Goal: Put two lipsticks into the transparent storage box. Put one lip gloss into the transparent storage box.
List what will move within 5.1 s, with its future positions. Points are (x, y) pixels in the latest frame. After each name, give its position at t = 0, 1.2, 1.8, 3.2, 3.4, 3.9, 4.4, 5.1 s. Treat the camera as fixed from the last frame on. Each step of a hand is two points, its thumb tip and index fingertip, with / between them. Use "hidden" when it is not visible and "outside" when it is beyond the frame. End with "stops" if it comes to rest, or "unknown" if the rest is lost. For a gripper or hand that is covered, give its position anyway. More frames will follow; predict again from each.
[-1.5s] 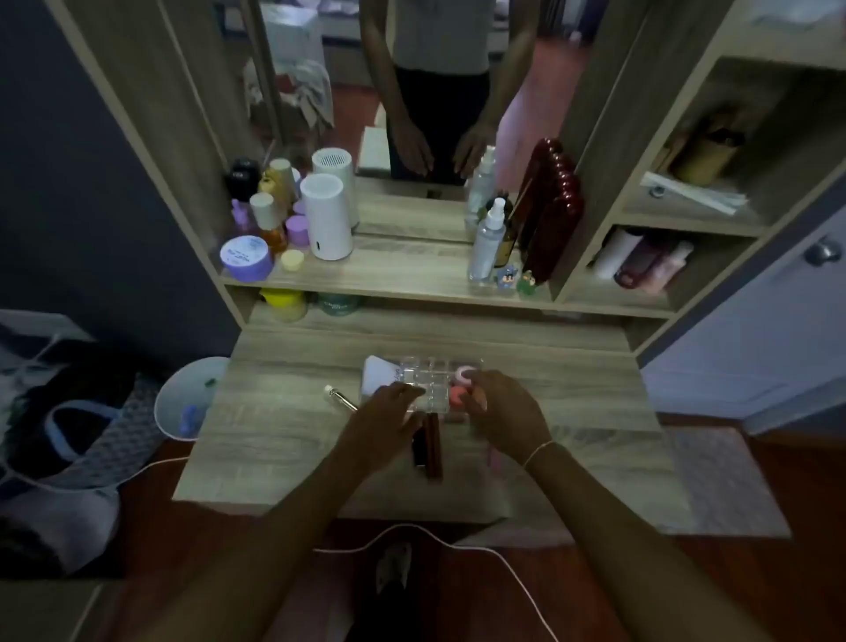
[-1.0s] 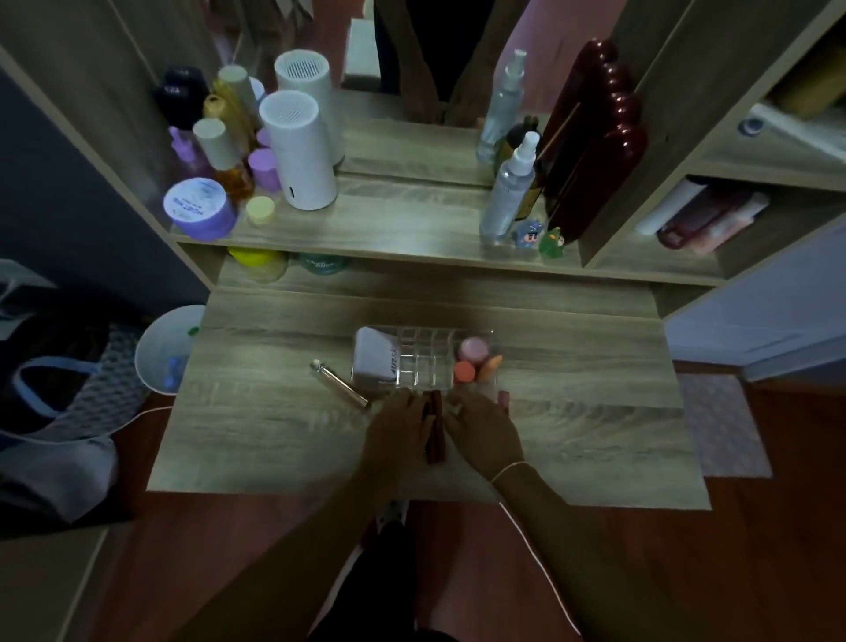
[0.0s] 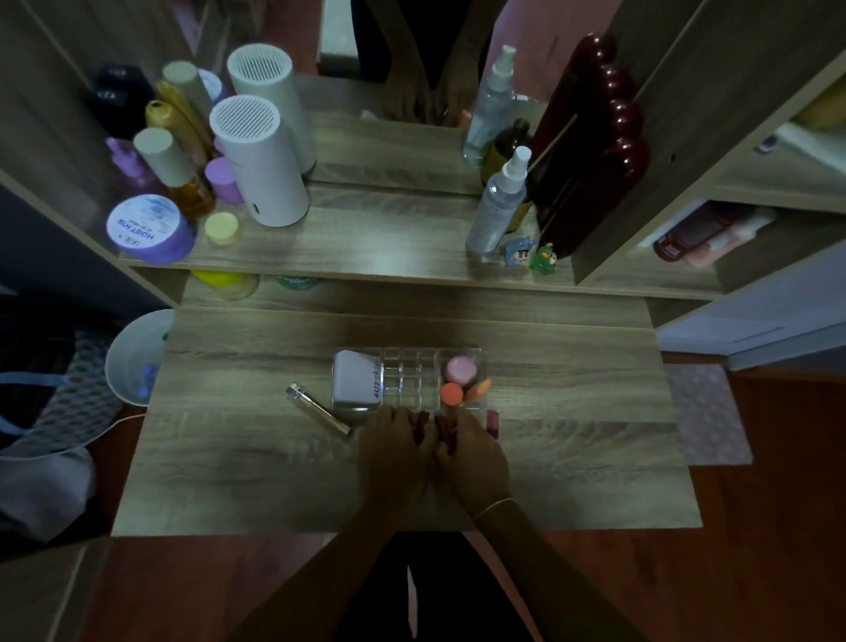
reddish-brown lipstick: (420, 425) (379, 337) (389, 346) stops
reddish-brown lipstick: (443, 425) (426, 340) (419, 350) stops
black lipstick tube: (403, 458) (403, 458) (403, 458) (403, 458) (403, 458) (403, 458) (422, 445) (432, 412)
pink lip gloss: (493, 424) (493, 424) (493, 424) (493, 424) (493, 424) (493, 424) (502, 430) (525, 386)
left hand: (431, 426)/(414, 431) (391, 343)/(386, 330) (397, 354)/(392, 340) (380, 375)/(373, 361) (408, 405)/(400, 384) (413, 485)/(396, 442) (427, 455)/(425, 433) (443, 418)/(448, 389)
right hand: (435, 434)/(444, 422) (413, 348)/(417, 330) (417, 365)/(424, 350) (418, 358)/(442, 313) (472, 343)/(496, 313) (503, 417)/(520, 394) (489, 429)/(497, 416) (520, 373)/(533, 348)

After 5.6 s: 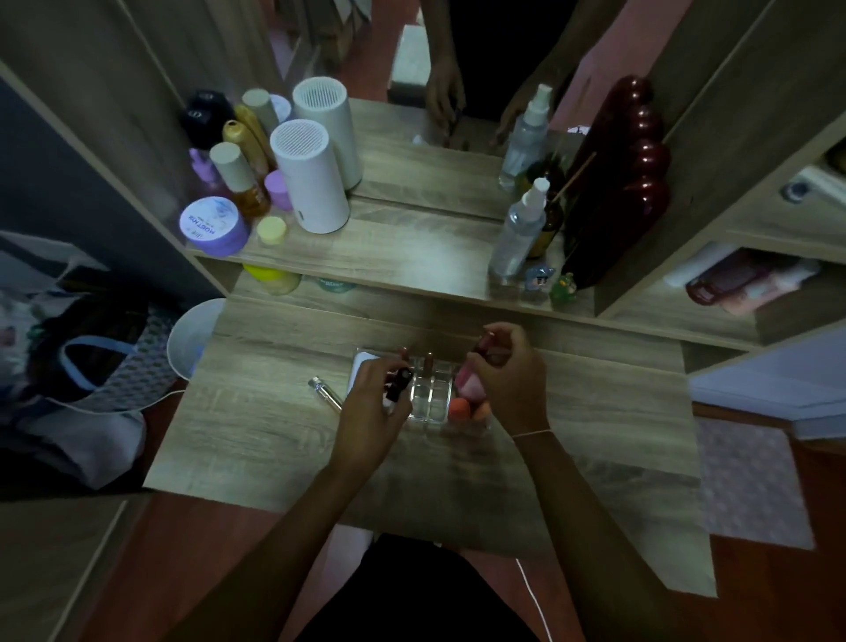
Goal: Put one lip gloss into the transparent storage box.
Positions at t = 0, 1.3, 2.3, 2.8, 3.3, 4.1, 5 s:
pink lip gloss: (473, 360) (449, 363) (445, 368) stops
gold lip gloss with silver cap: (328, 396) (328, 396) (328, 396) (320, 393) (316, 391) (377, 403) (430, 387)
left hand: (409, 393)/(406, 366) (415, 391)/(406, 373) (309, 417)/(283, 397) (248, 401)/(223, 372) (246, 409)/(230, 385) (322, 435)/(324, 393) (393, 422)/(403, 390)
right hand: (473, 358)/(486, 330) (443, 377)/(445, 364) (403, 365)/(408, 333) (301, 393)/(303, 365) (292, 391)/(297, 385) (349, 404)/(357, 387) (422, 394)/(420, 375)

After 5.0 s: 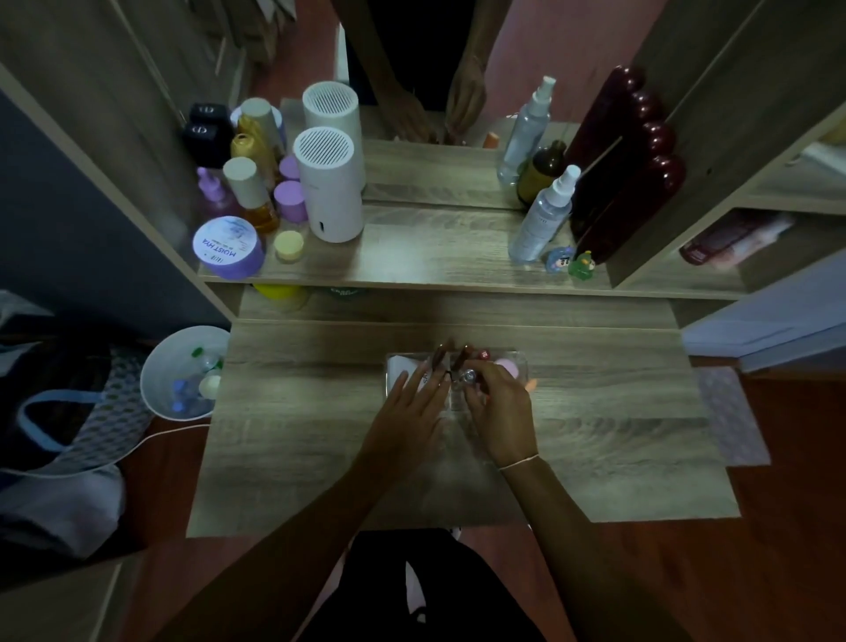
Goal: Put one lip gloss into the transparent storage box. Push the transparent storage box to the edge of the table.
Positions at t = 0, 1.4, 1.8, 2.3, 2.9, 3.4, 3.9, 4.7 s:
transparent storage box: (455, 383) (455, 383) (455, 383) (455, 383) (473, 377) (511, 366) (545, 363) (593, 357)
reddish-brown lipstick: (438, 356) (438, 356) (438, 356) (438, 356) (455, 352) (494, 343) (528, 340) (580, 331)
reddish-brown lipstick: (463, 356) (463, 356) (463, 356) (463, 356) (478, 352) (517, 343) (551, 337) (603, 332)
black lipstick tube: (443, 379) (443, 379) (443, 379) (443, 379) (456, 374) (494, 363) (527, 359) (575, 351)
pink lip gloss: (481, 356) (481, 356) (481, 356) (481, 356) (494, 356) (534, 347) (570, 344) (620, 337)
gold lip gloss with silver cap: (468, 379) (467, 374) (467, 374) (467, 374) (483, 368) (523, 360) (559, 354) (610, 348)
left hand: (441, 419)/(442, 386) (440, 402)/(436, 355) (403, 418)/(375, 382) (413, 424)/(383, 395) (424, 423)/(398, 385) (464, 410)/(437, 370) (501, 404)/(471, 365) (541, 398)/(521, 359)
right hand: (469, 386)/(464, 368) (506, 370)/(504, 349) (533, 419)/(553, 393) (501, 435)/(525, 401) (513, 430)/(541, 395) (549, 425)/(575, 393) (581, 418)/(606, 389) (631, 403)/(654, 379)

